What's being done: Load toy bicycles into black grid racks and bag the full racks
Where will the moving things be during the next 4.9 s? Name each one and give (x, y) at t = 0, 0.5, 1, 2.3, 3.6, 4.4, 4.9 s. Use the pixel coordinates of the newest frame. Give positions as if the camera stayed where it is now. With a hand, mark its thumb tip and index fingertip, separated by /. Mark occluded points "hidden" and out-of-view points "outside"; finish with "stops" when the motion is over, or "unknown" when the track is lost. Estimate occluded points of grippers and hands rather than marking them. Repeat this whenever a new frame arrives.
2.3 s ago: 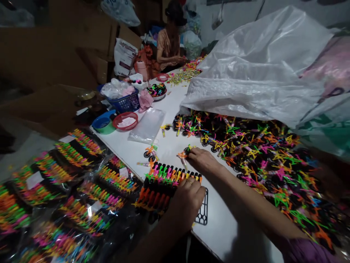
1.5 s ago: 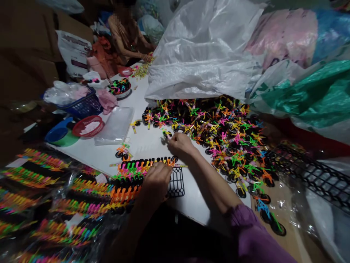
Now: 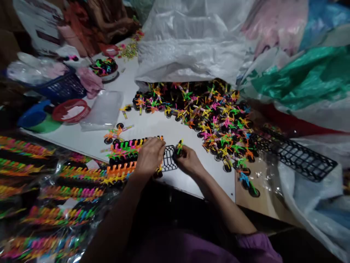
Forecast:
yellow and green toy bicycle: (179, 149) (171, 164) (167, 160) (164, 158) hidden hidden hidden
orange and green toy bicycle: hidden hidden hidden (184, 146) (170, 140) (167, 139) hidden
left hand: (165, 146)/(167, 146) (164, 145)/(165, 143) (171, 170)/(173, 165) (166, 167)/(168, 163) (170, 145)/(171, 142) (164, 143)/(168, 145) unknown
right hand: (177, 149)/(178, 148) (172, 169)/(168, 168) (168, 168)/(165, 167) (191, 147)/(191, 148) (170, 149)/(164, 148) (171, 142)/(168, 141) (172, 114)/(167, 113)

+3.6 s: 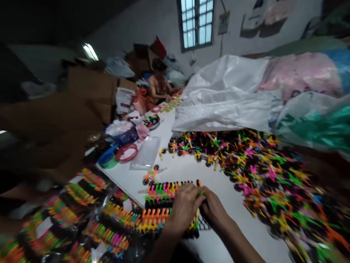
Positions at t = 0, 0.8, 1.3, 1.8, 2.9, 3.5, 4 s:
yellow and green toy bicycle: hidden hidden (194, 154) (207, 176) hidden (210, 189) (212, 187)
left hand: (201, 195)/(202, 191) (195, 191)/(199, 194) unknown
right hand: (200, 198)/(194, 196) (201, 190)/(197, 188) (199, 156)/(194, 154) (211, 182)/(211, 185) unknown

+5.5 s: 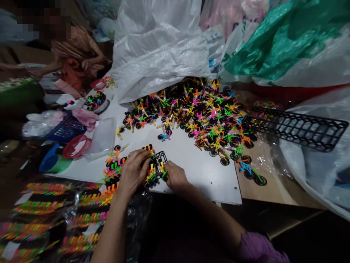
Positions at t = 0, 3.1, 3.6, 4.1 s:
black grid rack with rows of toy bicycles: (136, 172) hidden (127, 169) (127, 169)
blue toy bicycle: (165, 135) hidden hidden (155, 153)

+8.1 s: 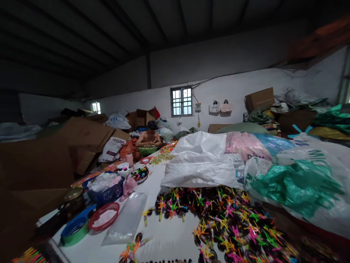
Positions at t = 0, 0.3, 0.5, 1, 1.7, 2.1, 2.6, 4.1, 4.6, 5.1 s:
yellow and pink toy bicycle: hidden hidden hidden (209, 256) outside outside outside outside stops
orange and yellow toy bicycle: hidden hidden hidden hidden (206, 234) (206, 234) (206, 234) outside outside outside

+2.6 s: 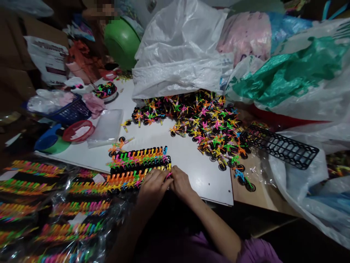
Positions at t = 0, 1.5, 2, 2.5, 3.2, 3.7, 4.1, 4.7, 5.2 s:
orange and yellow toy bicycle: (176, 129) (176, 153) (175, 154) (190, 166) (172, 153) (167, 148) stops
yellow toy bicycle: hidden (186, 146) (186, 146) (186, 146) (186, 146) (186, 146) (186, 146) (181, 146) (174, 169)
left hand: (169, 179)/(171, 175) (169, 154)/(169, 151) (167, 154)/(170, 154) (168, 154)/(170, 152) (174, 158)/(172, 150) (169, 154)/(171, 153) (168, 155)/(172, 153) (168, 151)/(169, 153) (166, 151)/(168, 149)
right hand: (170, 177)/(167, 175) (185, 158)/(186, 159) (179, 157)/(179, 159) (196, 168)/(197, 167) (173, 160)/(168, 156) (169, 158)/(166, 156) (169, 158)/(166, 156) (185, 143)/(184, 144) (173, 174)/(170, 171)

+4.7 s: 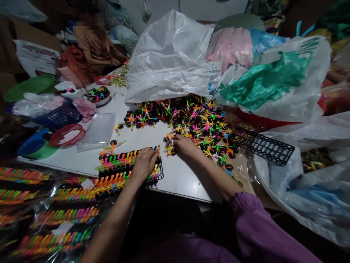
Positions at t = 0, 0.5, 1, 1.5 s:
yellow toy bicycle: (170, 147) (163, 169) (157, 165) (154, 166)
left hand: (159, 153)/(160, 154) (157, 153)/(159, 151) (162, 175)/(164, 174) (161, 176)/(162, 174)
right hand: (177, 145)/(176, 146) (164, 175)/(161, 173) (162, 176)/(160, 175) (161, 161)/(158, 161)

